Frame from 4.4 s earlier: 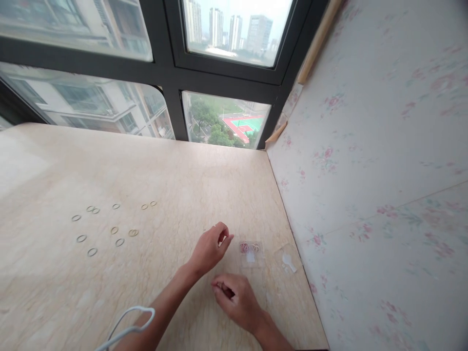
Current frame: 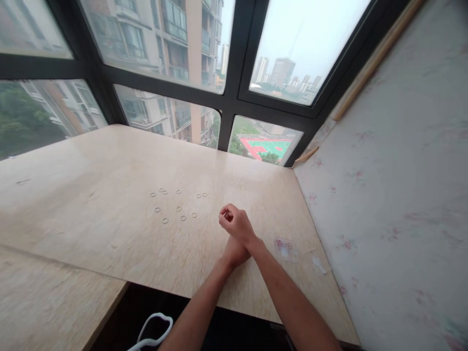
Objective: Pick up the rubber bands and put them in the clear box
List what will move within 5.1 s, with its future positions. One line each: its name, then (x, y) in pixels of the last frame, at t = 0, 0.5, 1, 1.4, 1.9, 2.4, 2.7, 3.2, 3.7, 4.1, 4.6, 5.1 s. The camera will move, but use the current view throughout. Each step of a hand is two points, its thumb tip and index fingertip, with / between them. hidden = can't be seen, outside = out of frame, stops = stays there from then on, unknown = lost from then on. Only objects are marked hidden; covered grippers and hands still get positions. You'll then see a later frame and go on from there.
yellow rubber band: (221, 214) (288, 253) hidden hidden hidden hidden hidden hidden hidden hidden hidden hidden
yellow rubber band: (195, 215) (195, 215) (195, 215) (195, 215) (195, 215) (196, 215) (196, 217) (204, 206) (285, 250) hidden hidden hidden
left hand: (248, 237)/(250, 234) (239, 238)/(242, 242) (239, 238)/(242, 242) (236, 240)/(240, 244) (192, 219)/(193, 212) (194, 217)/(191, 220) (192, 219)/(191, 220) (205, 208)/(202, 210) (284, 249)/(281, 250) (279, 247)/(280, 244) (199, 224)/(195, 218) (198, 226)/(196, 222)
right hand: (222, 217)/(222, 217) (287, 252)/(287, 253) (288, 267)/(285, 265) (285, 272)/(282, 270) (284, 273)/(281, 269) (284, 273)/(281, 269) (284, 272)/(281, 269) (285, 273)/(281, 270) (287, 269)/(281, 268) (287, 270)/(281, 268) (285, 271)/(281, 269) (282, 271)/(280, 268)

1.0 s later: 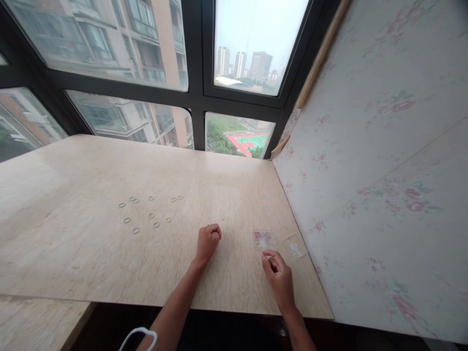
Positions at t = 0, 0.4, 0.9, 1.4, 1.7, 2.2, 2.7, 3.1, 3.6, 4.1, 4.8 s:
yellow rubber band: (168, 220) (168, 220) (169, 220) (170, 220) (170, 222) (174, 210) (259, 241) hidden hidden hidden hidden
left hand: (215, 237)/(217, 240) (212, 240)/(216, 243) (164, 225)/(166, 218) (167, 222)/(165, 226) (165, 226)/(164, 227) (173, 212)/(172, 214) (257, 241)/(255, 242) (253, 239)/(256, 236) (172, 229)/(170, 224) (171, 232)/(171, 227) (136, 307)/(139, 313)
right hand: (263, 258)/(262, 256) (260, 263)/(259, 261) (260, 264)/(259, 260) (260, 264)/(259, 261) (260, 263)/(259, 260) (260, 264)/(259, 261) (262, 260)/(258, 260) (262, 261)/(258, 260) (260, 262)/(259, 260) (258, 263)/(259, 260) (256, 265)/(258, 261)

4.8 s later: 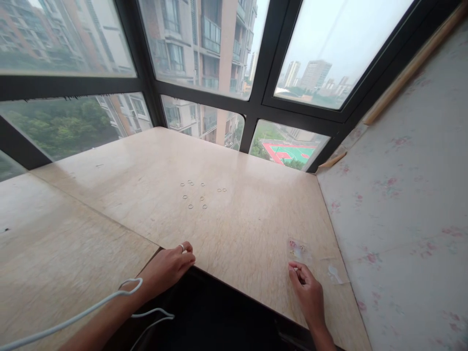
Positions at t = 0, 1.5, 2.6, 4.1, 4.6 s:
yellow rubber band: (202, 199) (202, 198) (284, 232) hidden hidden
left hand: (192, 260)/(190, 266) (196, 254)/(195, 260) (224, 251)/(222, 252) (219, 190)/(217, 192) (221, 192)/(219, 196)
right hand: (290, 269)/(290, 267) (203, 198)/(202, 199) (283, 228)/(289, 230) (301, 280)/(282, 276) (302, 276)/(282, 268)

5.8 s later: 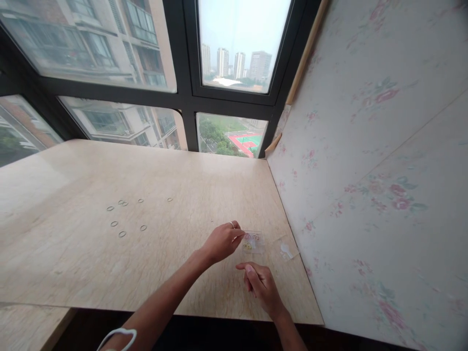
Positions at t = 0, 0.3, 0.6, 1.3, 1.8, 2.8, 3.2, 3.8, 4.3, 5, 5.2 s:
yellow rubber band: (170, 200) (170, 200) (170, 200) (168, 201) (176, 206) (253, 250) hidden hidden hidden hidden hidden
left hand: (243, 236)/(245, 240) (219, 232)/(223, 234) (202, 238)/(207, 238) (198, 237)/(202, 240) (198, 234)/(203, 236) (198, 232)/(202, 233) (199, 232)/(203, 233) (201, 234)/(205, 235) (143, 231)/(148, 220) (139, 234)/(139, 235) (142, 234)/(143, 235)
right hand: (247, 266)/(236, 270) (244, 267)/(236, 272) (214, 262)/(210, 260) (168, 205)/(170, 204) (176, 208)/(178, 206) (253, 250)/(257, 254) (253, 248)/(253, 246) (244, 269)/(239, 262) (243, 277)/(238, 280) (243, 274)/(239, 275) (243, 273)/(238, 275)

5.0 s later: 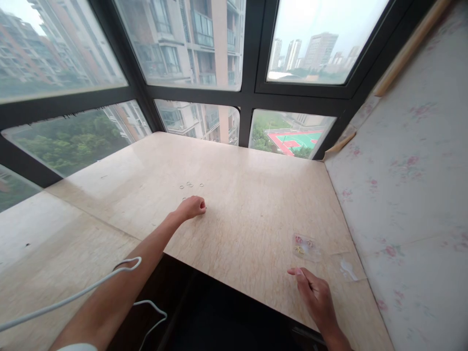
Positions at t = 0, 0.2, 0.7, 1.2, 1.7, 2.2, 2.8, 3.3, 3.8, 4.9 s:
green rubber band: (203, 211) (207, 211) (281, 221) (317, 246) hidden hidden hidden hidden hidden hidden
green rubber band: (190, 208) (190, 208) (190, 208) (190, 208) (190, 208) (190, 208) (190, 208) (194, 215) (222, 213) hidden
left hand: (202, 210)/(202, 211) (205, 211)/(205, 212) (278, 223)/(277, 223) (315, 241)/(316, 240) (254, 224)/(257, 224) (244, 226)/(248, 224) (241, 225)/(246, 223) (243, 223)/(245, 220) stops
right hand: (297, 273)/(289, 273) (297, 273)/(288, 273) (298, 269)/(288, 272) (300, 270)/(290, 274) (291, 266)/(282, 271) (191, 216)/(191, 211) (197, 216)/(198, 214) (198, 219)/(198, 218) (222, 216)/(222, 215) (317, 256)/(314, 253)

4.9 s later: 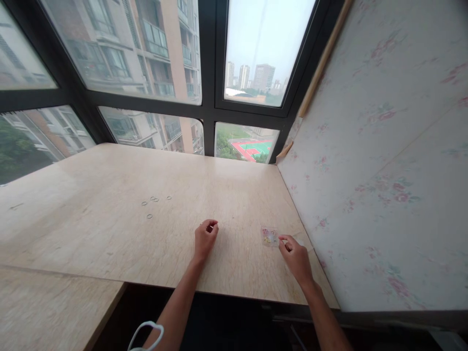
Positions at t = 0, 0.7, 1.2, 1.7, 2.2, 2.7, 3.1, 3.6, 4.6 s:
green rubber band: (149, 216) (149, 216) (149, 217) (149, 218) (158, 219) (252, 210) (277, 237) hidden hidden
left hand: (216, 226)/(217, 225) (214, 229)/(217, 227) (167, 215)/(171, 213) (147, 218)/(150, 222) (155, 219)/(153, 220) (250, 213)/(249, 214) (274, 238)/(275, 239) (260, 220)/(263, 219) (205, 231)/(218, 221)
right hand: (280, 241)/(278, 240) (282, 256)/(282, 252) (282, 257)/(281, 252) (282, 257)/(281, 253) (281, 256)/(280, 252) (281, 253)/(276, 252) (282, 254)/(276, 253) (281, 254)/(276, 254) (179, 192)/(177, 205)

